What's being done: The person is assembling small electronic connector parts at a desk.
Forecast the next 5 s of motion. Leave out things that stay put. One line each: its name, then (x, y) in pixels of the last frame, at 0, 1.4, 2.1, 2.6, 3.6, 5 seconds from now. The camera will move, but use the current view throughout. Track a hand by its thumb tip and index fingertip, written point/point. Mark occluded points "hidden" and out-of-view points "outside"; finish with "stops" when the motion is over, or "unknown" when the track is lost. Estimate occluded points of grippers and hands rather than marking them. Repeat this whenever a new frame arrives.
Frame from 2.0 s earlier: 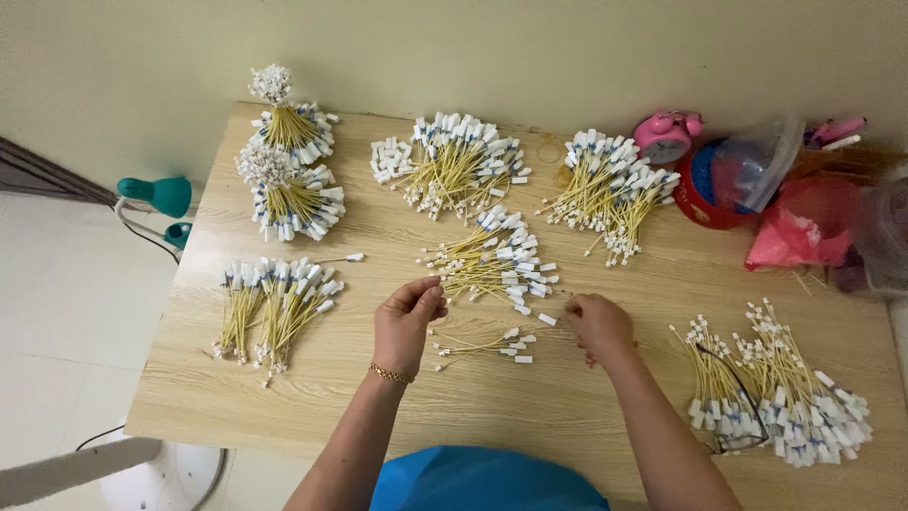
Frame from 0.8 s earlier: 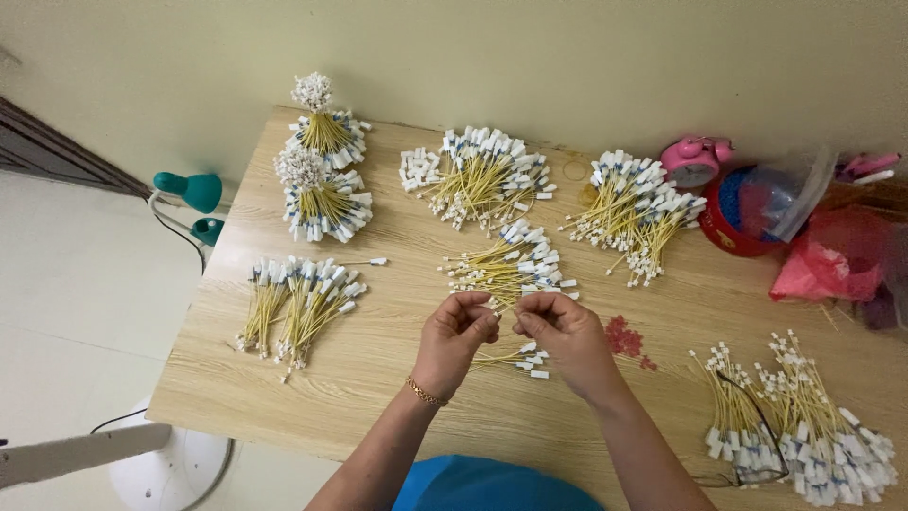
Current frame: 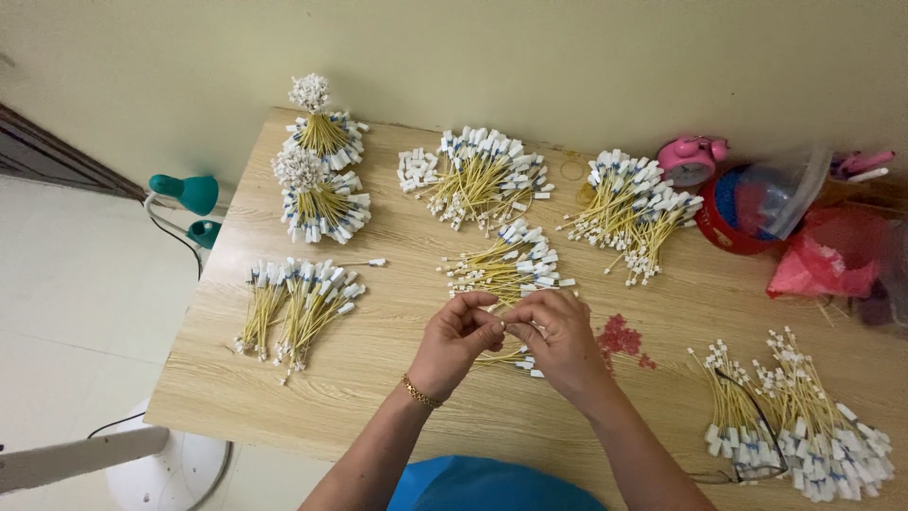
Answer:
yellow wire with white connectors: (499, 324) (495, 352) hidden hidden hidden hidden
yellow wire with white connectors: hidden hidden hidden (468, 267) (497, 305) (492, 322)
left hand: (497, 326)/(495, 302) (458, 359)/(455, 341) (441, 270)/(441, 256) (459, 269)/(454, 263) (486, 306)/(481, 284) (487, 323)/(489, 305)
right hand: (508, 327)/(510, 320) (562, 317)/(561, 319) (578, 308)/(585, 312) (584, 306)/(579, 302) (510, 315)/(513, 305) (503, 327)/(498, 320)

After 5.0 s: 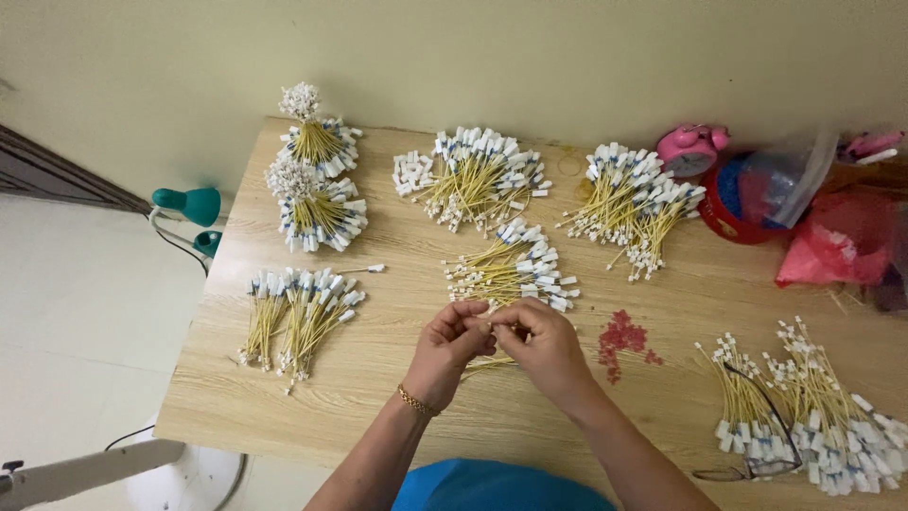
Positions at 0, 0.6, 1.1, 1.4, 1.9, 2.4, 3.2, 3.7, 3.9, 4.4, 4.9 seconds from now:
yellow wire with white connectors: (490, 325) (484, 355) hidden hidden hidden hidden hidden hidden hidden hidden hidden
yellow wire with white connectors: hidden hidden hidden hidden (481, 288) (485, 299) (491, 321) stops
left hand: (483, 326)/(485, 308) (434, 346)/(430, 343) (463, 304)/(457, 290) (468, 293)/(464, 290) (472, 289)/(466, 287) (479, 303)/(477, 294) (483, 324)/(483, 304) (478, 321)/(477, 302) (479, 321)/(478, 301) (478, 321)/(477, 305) (481, 323)/(482, 307)
right hand: (499, 330)/(494, 323) (591, 312)/(600, 310) (590, 304)/(600, 308) (586, 304)/(590, 306) (563, 315)/(565, 307) (518, 317)/(518, 307) (496, 328)/(496, 317) (493, 330)/(490, 324) stops

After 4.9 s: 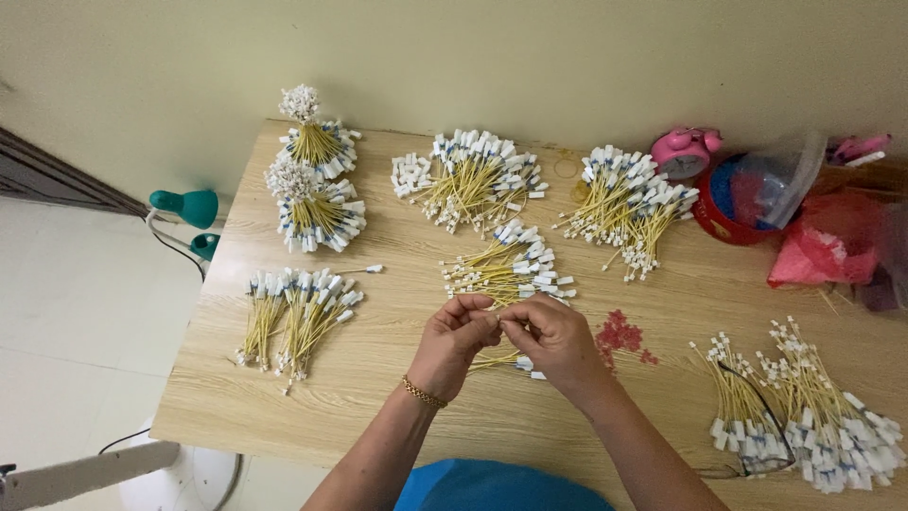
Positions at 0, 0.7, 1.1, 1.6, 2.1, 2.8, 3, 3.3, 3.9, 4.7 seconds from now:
yellow wire with white connectors: (498, 317) (497, 322) (493, 351) hidden hidden hidden hidden hidden hidden hidden
yellow wire with white connectors: hidden hidden hidden hidden hidden (478, 290) (476, 297) (468, 304) (458, 300) (457, 292)
left hand: (488, 319)/(488, 304) (490, 325)/(489, 304) (458, 349)/(459, 340) (457, 313)/(455, 306) (461, 302)/(460, 295) (461, 292)/(455, 287) (455, 300)/(454, 294) (452, 306)/(453, 304) (437, 306)/(433, 299) (449, 296)/(441, 286)
right hand: (504, 326)/(501, 319) (504, 326)/(496, 319) (558, 325)/(557, 320) (597, 330)/(603, 328) (607, 327)/(610, 323) (606, 313)/(614, 315) (600, 315)/(605, 316) (587, 304)/(584, 303) (544, 312)/(540, 307) (508, 315)/(506, 306)

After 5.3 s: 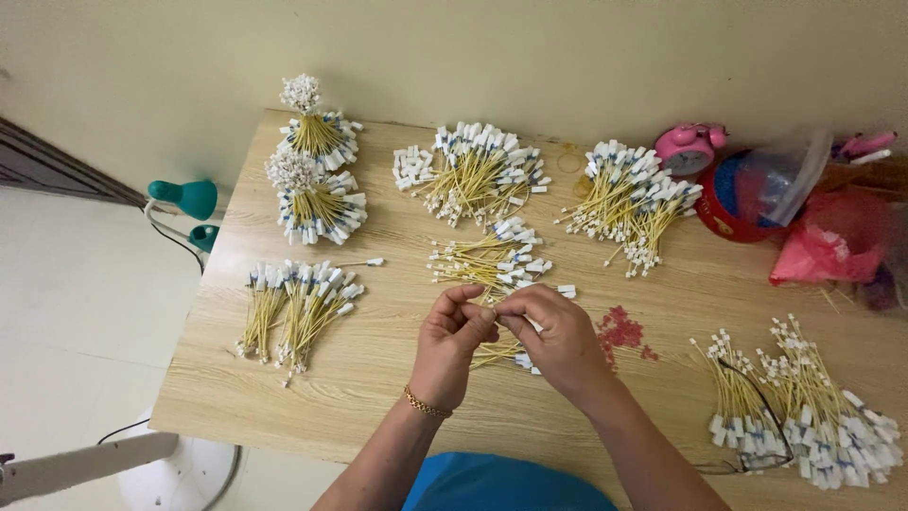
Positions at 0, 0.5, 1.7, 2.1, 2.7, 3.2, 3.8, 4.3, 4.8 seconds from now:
yellow wire with white connectors: (494, 315) (496, 317) (483, 346) hidden hidden hidden hidden hidden hidden
left hand: (488, 313)/(482, 292) (491, 317)/(487, 294) (449, 339)/(442, 339) (452, 273)/(451, 263) (454, 297)/(450, 294) (453, 292)/(451, 285) (454, 300)/(455, 292) (457, 302)/(461, 294) (461, 303)/(465, 295)
right hand: (502, 321)/(500, 312) (503, 325)/(502, 316) (519, 314)/(520, 318) (541, 305)/(522, 287) (626, 348)/(620, 338) (625, 322)/(623, 309) (617, 309)/(614, 299) (587, 279)/(592, 275) (580, 274)/(586, 278)

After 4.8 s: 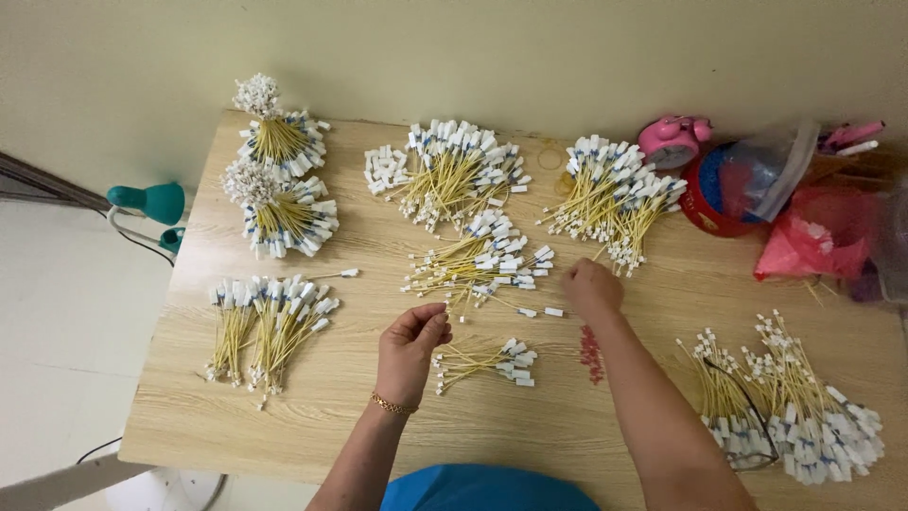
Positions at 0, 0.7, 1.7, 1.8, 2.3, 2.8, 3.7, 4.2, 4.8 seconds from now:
yellow wire with white connectors: (448, 308) (472, 326) (475, 330) (476, 334) (477, 339) stops
left hand: (440, 318)/(445, 309) (467, 331)/(469, 319) (467, 337)/(465, 319) (468, 340)/(464, 318) (473, 344)/(471, 319) (469, 343)/(468, 316) stops
right hand: (566, 276)/(573, 279) (501, 324)/(492, 321) (488, 343)/(485, 332) (486, 342)/(483, 332) (482, 350)/(481, 340) (482, 352)/(479, 345) (483, 355)/(481, 344) stops

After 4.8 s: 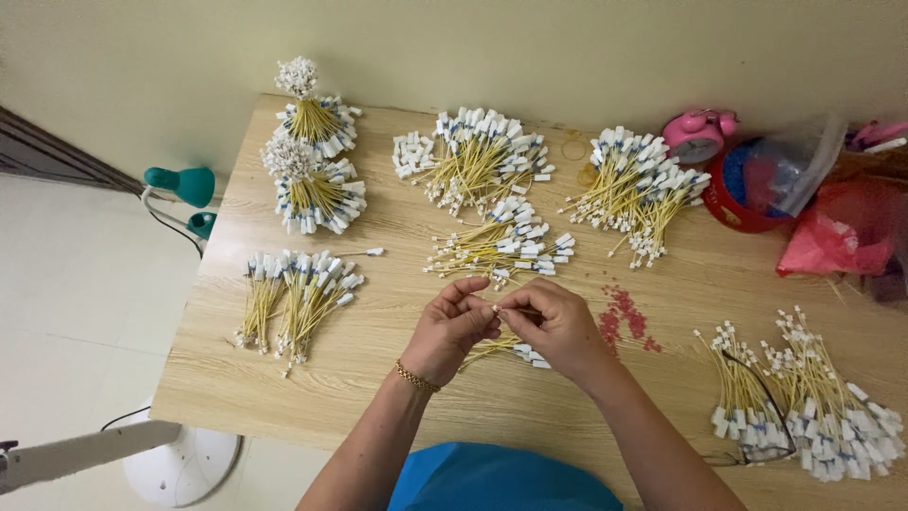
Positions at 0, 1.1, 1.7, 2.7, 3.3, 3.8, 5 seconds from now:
yellow wire with white connectors: (495, 309) (497, 313) (492, 336) hidden hidden hidden hidden
yellow wire with white connectors: hidden hidden hidden hidden (481, 269) (474, 293) (500, 321)
left hand: (486, 310)/(486, 283) (490, 315)/(490, 287) (459, 342)/(457, 335) (452, 260)/(453, 253) (465, 276)/(461, 272) (466, 303)/(468, 296) (492, 321)/(491, 305)
right hand: (506, 316)/(505, 310) (507, 315)/(503, 312) (583, 284)/(585, 279) (605, 276)/(607, 274) (584, 274)/(591, 274) (585, 273)/(591, 274) (507, 324)/(510, 316)

